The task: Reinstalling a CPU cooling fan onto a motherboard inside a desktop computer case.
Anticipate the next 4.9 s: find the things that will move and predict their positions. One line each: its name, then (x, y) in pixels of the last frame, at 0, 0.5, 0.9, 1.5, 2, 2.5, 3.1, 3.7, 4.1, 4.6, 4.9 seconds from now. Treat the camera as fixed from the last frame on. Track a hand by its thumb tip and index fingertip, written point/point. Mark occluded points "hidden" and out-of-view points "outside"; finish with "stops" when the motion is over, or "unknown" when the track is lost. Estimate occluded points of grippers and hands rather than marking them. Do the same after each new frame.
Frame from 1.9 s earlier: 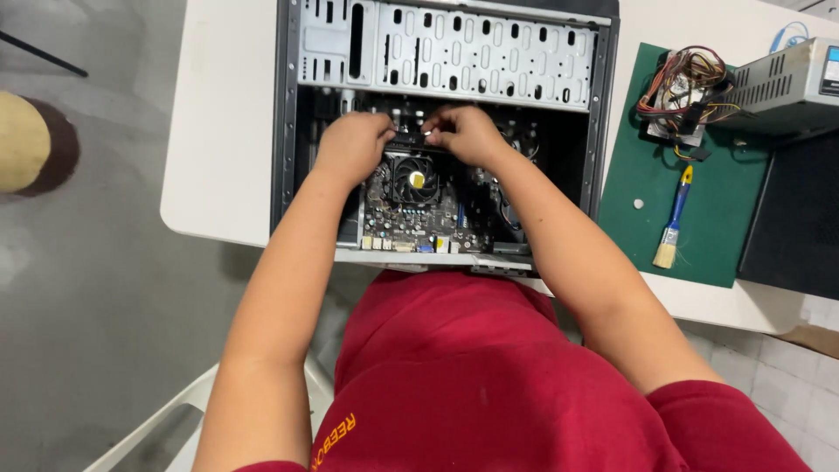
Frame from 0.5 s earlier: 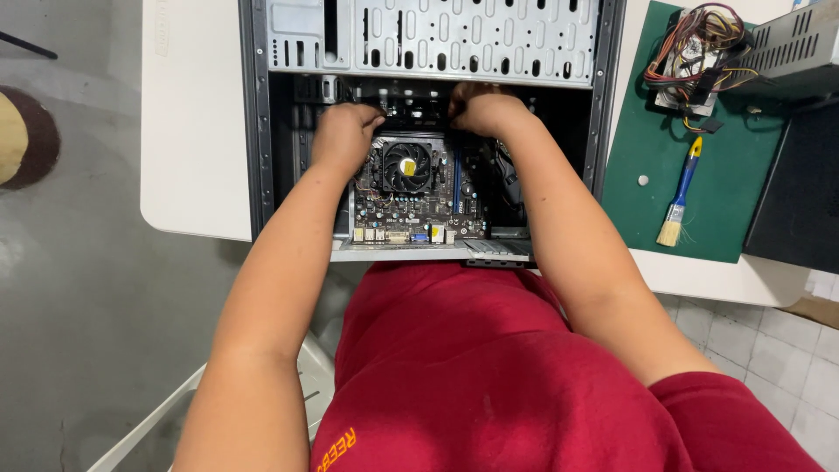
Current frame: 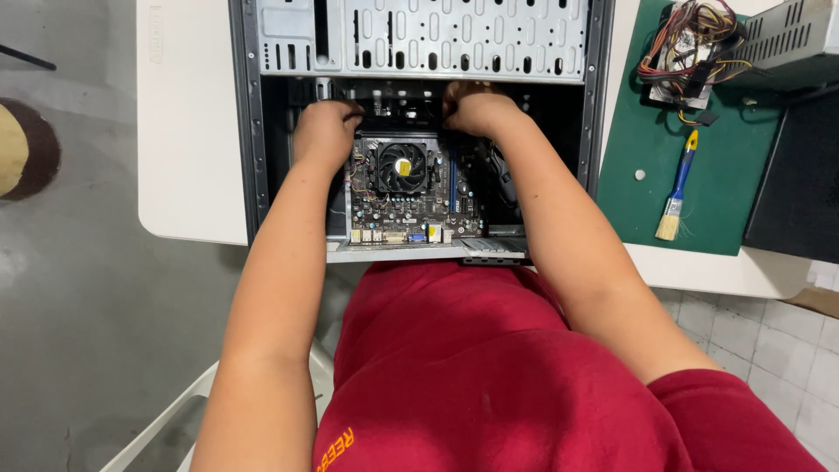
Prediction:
left hand: (355, 119)/(362, 113) (355, 122)/(361, 119) (357, 123)/(361, 122) (364, 122)/(359, 123) (375, 123)/(339, 139) (371, 125)/(325, 129) (374, 128)/(323, 117) (375, 126)/(325, 120) (373, 124)/(325, 116) (369, 133)/(330, 117) (368, 133)/(346, 131)
right hand: (447, 126)/(446, 119) (449, 129)/(446, 121) (449, 129)/(448, 123) (438, 127)/(457, 122) (438, 127)/(473, 91) (439, 128)/(475, 92) (435, 136)/(474, 97) (434, 130)/(470, 106) (432, 131)/(469, 101) (420, 125)/(444, 113) (436, 126)/(452, 107)

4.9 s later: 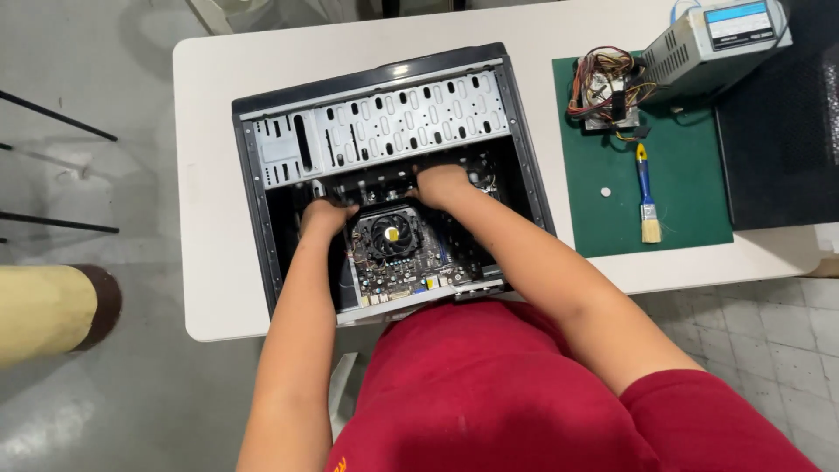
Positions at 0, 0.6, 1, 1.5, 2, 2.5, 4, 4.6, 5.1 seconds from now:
open desktop computer case: (392, 185) (392, 185) (392, 185) (392, 185) (386, 186) (388, 185) (369, 185) (377, 185) (383, 179)
black RAM stick: (383, 205) (393, 204) (400, 203) stops
silver coin cell battery: (606, 191) (606, 191) (606, 191) (606, 191) (606, 191) (606, 191) (599, 193) (606, 178) (461, 192)
left hand: (358, 213)/(341, 216) (432, 178)/(404, 187) (462, 166)/(439, 176) (453, 189)/(413, 183) (287, 268)/(239, 255) (270, 294)/(257, 289) (300, 275)/(279, 290) (302, 273)/(281, 287) (308, 267)/(287, 282)
right hand: (410, 193)/(422, 175) (491, 201)/(485, 189) (630, 230)/(621, 226) (622, 222)/(614, 213) (565, 275)/(549, 209) (571, 281)/(564, 196) (597, 196)/(597, 188) (611, 176)/(607, 174) (466, 198)/(460, 195)

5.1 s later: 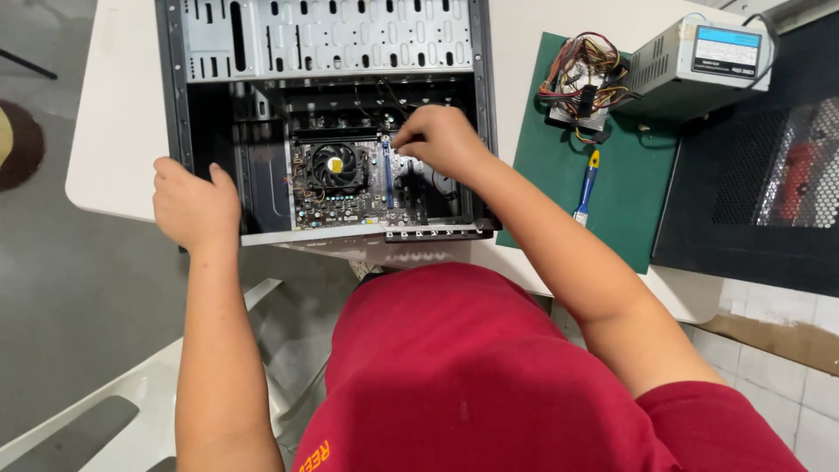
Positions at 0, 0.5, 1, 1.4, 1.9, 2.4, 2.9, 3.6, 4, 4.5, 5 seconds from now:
open desktop computer case: (328, 105) (335, 107) (335, 106) (338, 107) (334, 113) (330, 119) (334, 120) (335, 122) (329, 119) (318, 116) (317, 113)
silver coin cell battery: (395, 142) hidden hidden hidden hidden hidden hidden (396, 185) stops
right hand: (397, 150)/(393, 145) (402, 184)/(399, 179) (402, 183)/(400, 177) (401, 183)/(397, 173) (394, 167)/(391, 169) (395, 166)/(395, 171) (393, 171)/(393, 177) (499, 60)/(500, 41) (559, 131)/(585, 90) (562, 130)/(585, 95) (566, 138)/(564, 127)

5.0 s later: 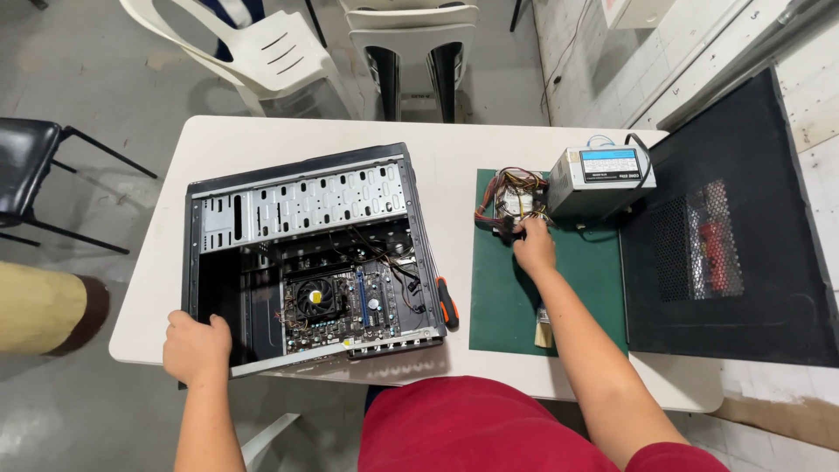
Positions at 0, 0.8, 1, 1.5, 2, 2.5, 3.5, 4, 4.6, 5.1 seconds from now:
bundle of colored power supply cables: (513, 203) (513, 206) (513, 206) (513, 206) (513, 206) (512, 204) (539, 237) (540, 241) (535, 244) (533, 244)
left hand: (212, 323)/(189, 328) (212, 320)/(184, 330) (213, 320)/(187, 328) (213, 319)/(189, 327) (214, 318)/(189, 327) (213, 322)/(185, 331) (211, 324)/(185, 333) (231, 306)/(207, 294) (496, 249)/(513, 190) (505, 249)/(542, 190)
right hand: (522, 242)/(518, 233) (524, 273)/(517, 260) (524, 273)/(518, 260) (524, 272)/(519, 260) (526, 272)/(520, 259) (513, 244)/(512, 228) (549, 270)/(565, 249) (554, 277)/(568, 261) (546, 282)/(566, 261) (546, 282)/(563, 266)

